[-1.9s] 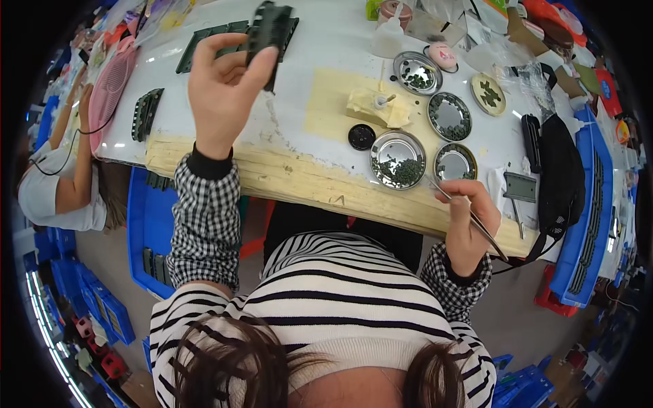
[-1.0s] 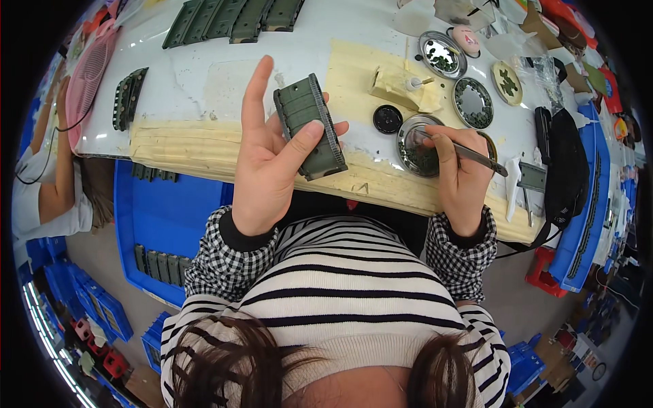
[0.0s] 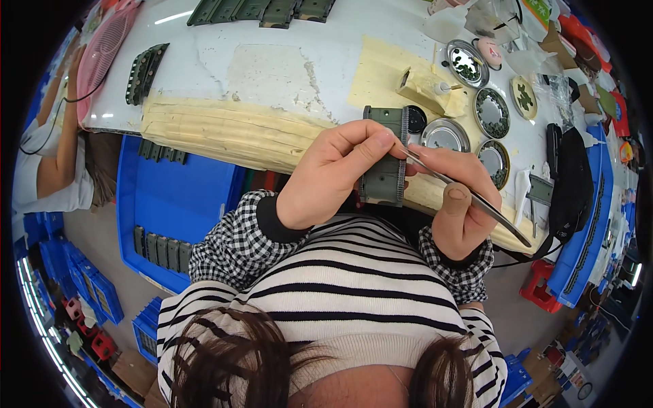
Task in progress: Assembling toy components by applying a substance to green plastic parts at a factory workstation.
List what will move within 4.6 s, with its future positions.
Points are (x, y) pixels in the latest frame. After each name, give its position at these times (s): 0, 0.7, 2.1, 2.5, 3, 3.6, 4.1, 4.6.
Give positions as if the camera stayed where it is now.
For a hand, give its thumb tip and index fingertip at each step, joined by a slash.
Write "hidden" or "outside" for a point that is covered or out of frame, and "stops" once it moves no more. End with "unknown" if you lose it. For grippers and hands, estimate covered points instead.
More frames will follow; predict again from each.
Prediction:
green toy tank hull: (385, 158) (384, 161) (342, 131) (344, 134) (346, 135) (346, 137) (353, 135) (354, 135)
metal tweezers: (466, 194) (466, 181) (474, 198) (464, 195) (458, 203) (453, 205) (455, 214) (456, 223)
left hand: (381, 133)/(398, 155) (379, 130)/(402, 154) (342, 116)/(346, 98) (344, 116)/(350, 102) (344, 120)/(353, 106) (345, 121)/(354, 106) (349, 116)/(359, 101) (348, 118)/(363, 99)
right hand: (444, 178)/(426, 151) (449, 165)/(421, 150) (449, 177)/(430, 161) (433, 178)/(413, 163) (420, 180)/(410, 163) (416, 179)/(408, 163) (416, 194)/(415, 172) (411, 205)/(413, 176)

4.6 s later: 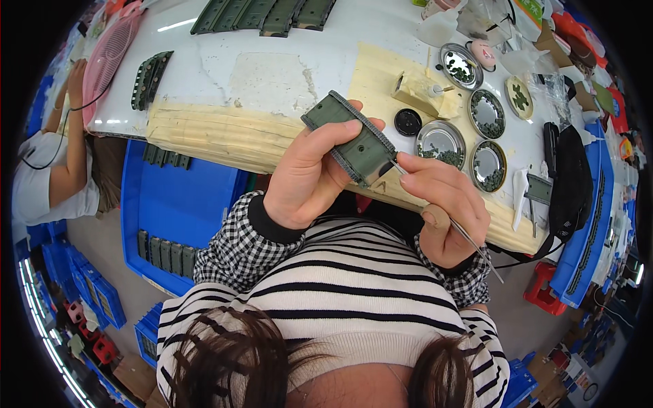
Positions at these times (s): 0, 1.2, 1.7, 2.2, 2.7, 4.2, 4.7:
green toy tank hull: (351, 138) (374, 156) (392, 163) (384, 154) (383, 154) (356, 124) (366, 127)
metal tweezers: (451, 220) (486, 180) (471, 192) (480, 175) (477, 172) (491, 196) (455, 198)
left hand: (345, 121)/(359, 103) (371, 132)/(388, 140) (389, 140)/(399, 160) (387, 143)/(397, 157) (388, 145)/(398, 157) (341, 120)/(346, 82) (349, 119)/(353, 83)
right hand: (406, 204)/(406, 175) (459, 157)/(449, 150) (428, 176)/(423, 156) (464, 158)/(430, 147) (463, 155)/(427, 148) (465, 163)/(438, 152) (424, 181)/(405, 164)

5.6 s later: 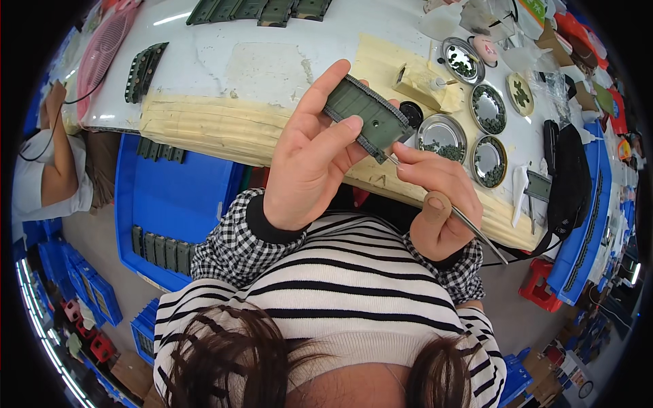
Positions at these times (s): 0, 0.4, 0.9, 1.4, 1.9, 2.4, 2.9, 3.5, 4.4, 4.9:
green toy tank hull: (367, 118) (369, 119) (347, 72) (356, 78) (378, 101) (374, 103) (371, 109) (375, 107) (358, 169) (353, 143)
metal tweezers: (450, 208) (450, 208) (488, 188) (471, 177) (453, 213) (444, 213) (442, 224) (478, 187) (495, 124) (498, 109)
left hand: (353, 117)/(354, 66) (356, 116)/(356, 65) (294, 55)/(340, 56) (308, 58)/(353, 64) (313, 71)/(348, 61) (307, 77)/(343, 63) (304, 77)/(344, 65) (318, 77)/(367, 72) (361, 191)/(380, 159) (363, 146)/(367, 113)
right hand: (411, 187)/(404, 165) (418, 192)/(407, 165) (499, 215)/(478, 152) (455, 169)/(441, 133) (415, 176)/(413, 143) (416, 177)/(410, 141) (412, 179)/(408, 146) (427, 166)/(447, 130) (511, 128)/(505, 113) (482, 104)/(485, 98)

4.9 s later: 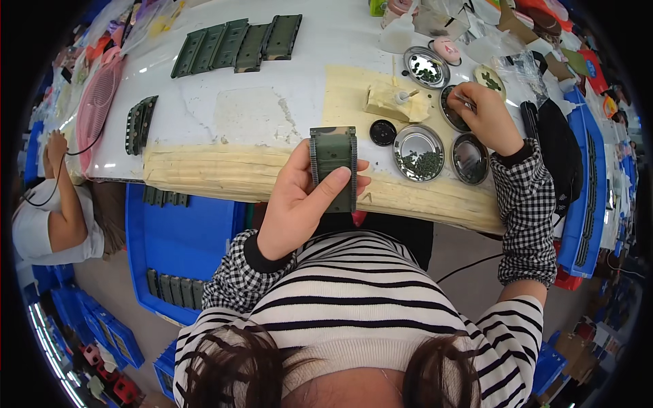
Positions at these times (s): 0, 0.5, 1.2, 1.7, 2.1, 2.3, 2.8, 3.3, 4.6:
green toy tank hull: (334, 168) (342, 169) (352, 177) (354, 180) (359, 179) (360, 179) (358, 180) (358, 183) (366, 195)
metal tweezers: (470, 105) (479, 170) (413, 247) (414, 246) (419, 205) (412, 209) (409, 224) (478, 172) (408, 246)
left hand: (342, 170)/(342, 138) (353, 169)/(342, 123) (352, 176)/(357, 193) (355, 186)/(366, 181) (362, 195)/(329, 121) (362, 193)/(332, 120) (360, 192)/(334, 122) (361, 187)/(349, 125) (366, 170)/(370, 195)
right hand: (454, 104)/(456, 98) (437, 154)/(434, 138) (375, 199)/(369, 180) (384, 199)/(379, 186) (398, 159)/(394, 147) (401, 168)/(393, 149) (402, 184)/(396, 159) (469, 163)/(467, 154) (391, 197)/(385, 178)

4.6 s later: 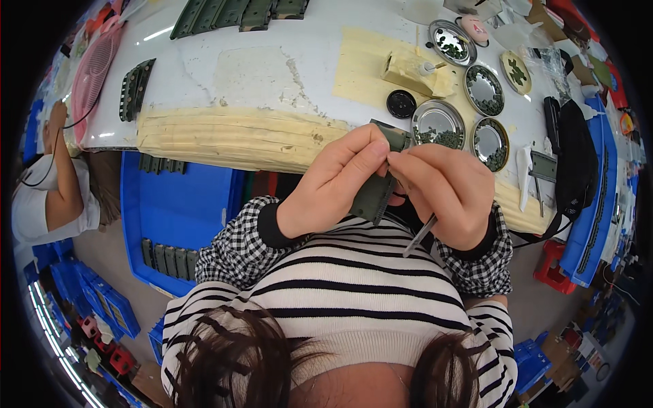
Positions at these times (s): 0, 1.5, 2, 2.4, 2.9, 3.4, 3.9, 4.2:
green toy tank hull: (380, 171) (384, 156) (374, 147) (357, 157) (362, 170) (363, 170) (357, 139) (360, 154)
metal tweezers: (421, 233) (423, 208) (501, 159) (481, 98) (499, 150) (510, 150) (495, 159) (487, 163)
thin glue applicator needle: (439, 66) (439, 66) (439, 66) (441, 69) (427, 112) (436, 109) (442, 71) (411, 122)
left hand: (383, 143)/(384, 171) (381, 169)/(364, 84) (371, 143)/(373, 97) (339, 110)/(379, 101) (353, 124)/(391, 117) (347, 122)/(393, 117) (366, 148)/(375, 95) (374, 162)/(393, 114)
right hand: (407, 176)/(403, 154) (396, 148)/(393, 128) (464, 106)/(466, 84) (454, 71)/(455, 59) (460, 103)/(444, 94) (467, 98)/(454, 89) (473, 71)/(478, 67) (429, 103)/(432, 99)

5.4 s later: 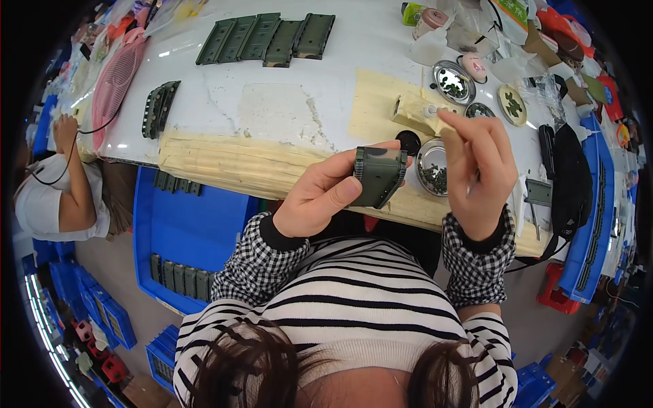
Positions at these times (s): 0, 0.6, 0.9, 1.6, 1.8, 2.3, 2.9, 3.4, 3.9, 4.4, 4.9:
green toy tank hull: (379, 176) (363, 185) (364, 186) (271, 137) (199, 119) (197, 113) (197, 113) (238, 112) (180, 142) (231, 254) (230, 261)
metal tweezers: (473, 182) (421, 236) (422, 236) (475, 205) (469, 213) (484, 214) (481, 218) (479, 220) hidden hidden hidden
green toy tank hull: (165, 106) (165, 106) (165, 106) (165, 106) (165, 106) (165, 103) (178, 103) (217, 120) (160, 157) (221, 266) (180, 246)
green toy tank hull: (153, 112) (153, 112) (153, 112) (153, 112) (153, 112) (150, 104) (164, 105) (197, 97) (201, 188) (211, 241) (212, 248)
left hand: (358, 182)/(386, 146) (342, 155)/(388, 157) (346, 154)/(392, 156) (297, 144)/(271, 104) (217, 110)/(199, 102) (157, 100)/(129, 101) (186, 105)/(166, 90) (242, 133)/(208, 107) (184, 147)/(168, 135) (231, 271)/(216, 255) (189, 240)/(187, 245)
right hand: (442, 135)/(446, 113) (387, 195)/(378, 157) (391, 194)/(377, 157) (431, 174)/(439, 132) (435, 180)/(437, 147) (458, 181)/(461, 157) unknown

